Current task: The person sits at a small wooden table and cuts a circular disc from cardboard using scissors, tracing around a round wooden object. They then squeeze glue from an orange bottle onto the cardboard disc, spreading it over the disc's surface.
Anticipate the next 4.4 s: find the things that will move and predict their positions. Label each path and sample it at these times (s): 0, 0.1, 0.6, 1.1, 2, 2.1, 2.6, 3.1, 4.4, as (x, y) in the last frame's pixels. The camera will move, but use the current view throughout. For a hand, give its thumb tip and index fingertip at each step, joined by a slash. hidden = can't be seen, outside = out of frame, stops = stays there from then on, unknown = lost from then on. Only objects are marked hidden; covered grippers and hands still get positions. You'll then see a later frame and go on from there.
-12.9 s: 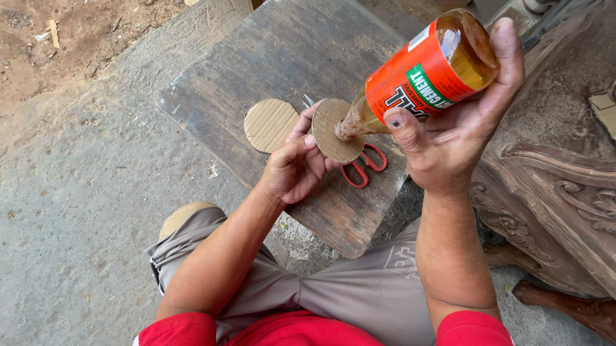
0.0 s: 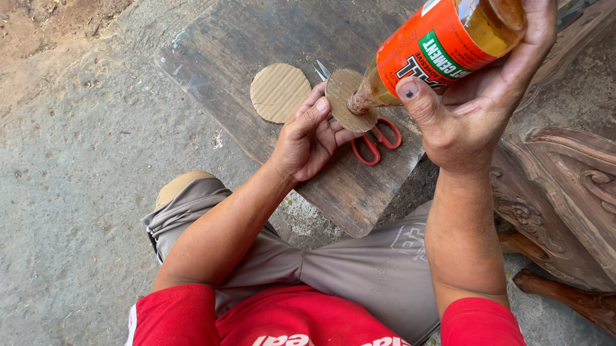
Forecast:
glue bottle with orange label: hidden hidden hidden (435, 49) (435, 47) (434, 47) (432, 48) (431, 46) (406, 40)
left hand: (324, 100)/(343, 78) (324, 100)/(344, 79) (324, 101)/(344, 78) (322, 101)/(344, 78) (321, 99)/(342, 77) (320, 99)/(343, 79) (321, 101)/(341, 78) (322, 99)/(339, 77) (321, 85)/(339, 61)

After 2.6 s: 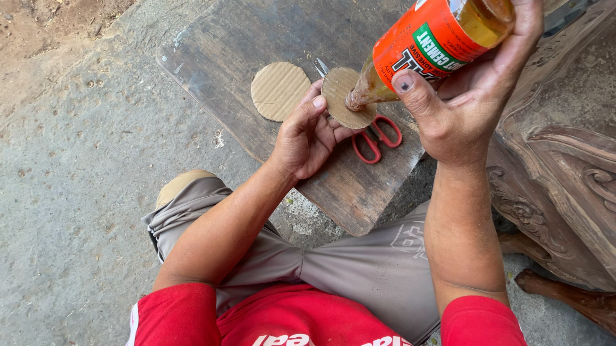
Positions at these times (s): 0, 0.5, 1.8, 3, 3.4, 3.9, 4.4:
glue bottle with orange label: (431, 43) (430, 41) (405, 35) stops
left hand: (320, 98)/(340, 76) (321, 97)/(338, 74) (320, 82)/(339, 59) (321, 85)/(338, 63) stops
right hand: (403, 85)/outside (402, 79)/outside (386, 62)/(421, 17) (389, 65)/outside (386, 66)/(445, 8) (384, 67)/(444, 10) (391, 72)/(461, 6)

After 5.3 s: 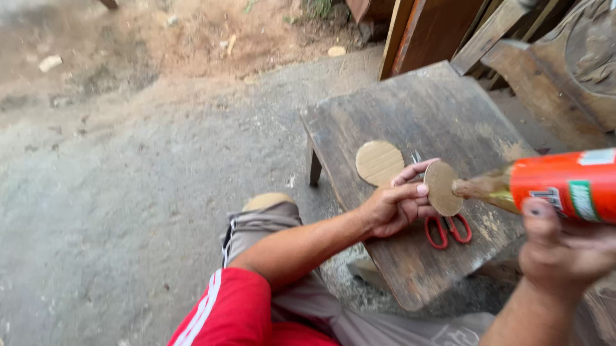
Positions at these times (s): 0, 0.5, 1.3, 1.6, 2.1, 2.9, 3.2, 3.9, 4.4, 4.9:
glue bottle with orange label: (558, 187) (548, 188) (530, 181) (540, 187) (530, 185) (531, 188) (518, 184) (517, 184) (522, 185) (527, 180)
left hand: (427, 185)/(444, 157) (433, 191)/(452, 162) (425, 181)/(441, 161) (426, 182)/(441, 159) (426, 181)/(441, 159) (421, 178)/(436, 156) stops
right hand: (523, 196)/(569, 169) (525, 199)/(587, 177) (512, 194)/(558, 171) (514, 201)/(552, 178) (515, 199)/(555, 180) (509, 198)/(549, 182) (502, 201)/(550, 180) (503, 205)/(549, 181) (496, 201)/(554, 177) (510, 207)/outside

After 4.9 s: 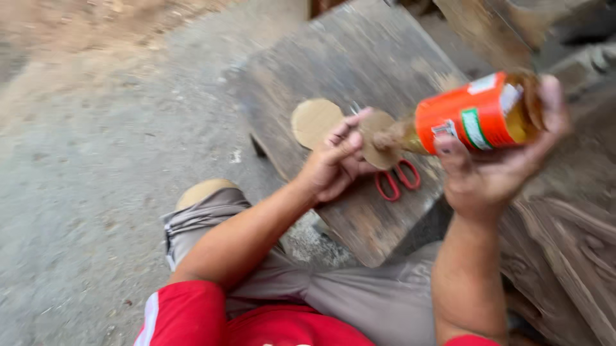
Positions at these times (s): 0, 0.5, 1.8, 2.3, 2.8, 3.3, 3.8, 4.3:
glue bottle with orange label: (460, 117) (470, 117) (458, 124) (463, 121) (461, 121) (459, 123) (459, 128) (458, 132)
darker cardboard disc: (380, 139) (378, 142) (378, 145) (376, 147) stops
left hand: (358, 134)/(374, 110) (354, 136)/(371, 114) (352, 134)/(374, 118) (351, 135)/(373, 119) (352, 135)/(377, 123) (353, 139)/(372, 123) (352, 140)/(375, 126) (355, 139)/(380, 126)
right hand: (447, 151)/(542, 100) (455, 141)/(551, 90) (441, 159)/(568, 102) (444, 151)/(570, 91) (436, 148)/(547, 93) (430, 147)/(538, 91) (428, 151)/(537, 96) (423, 152)/(540, 89)

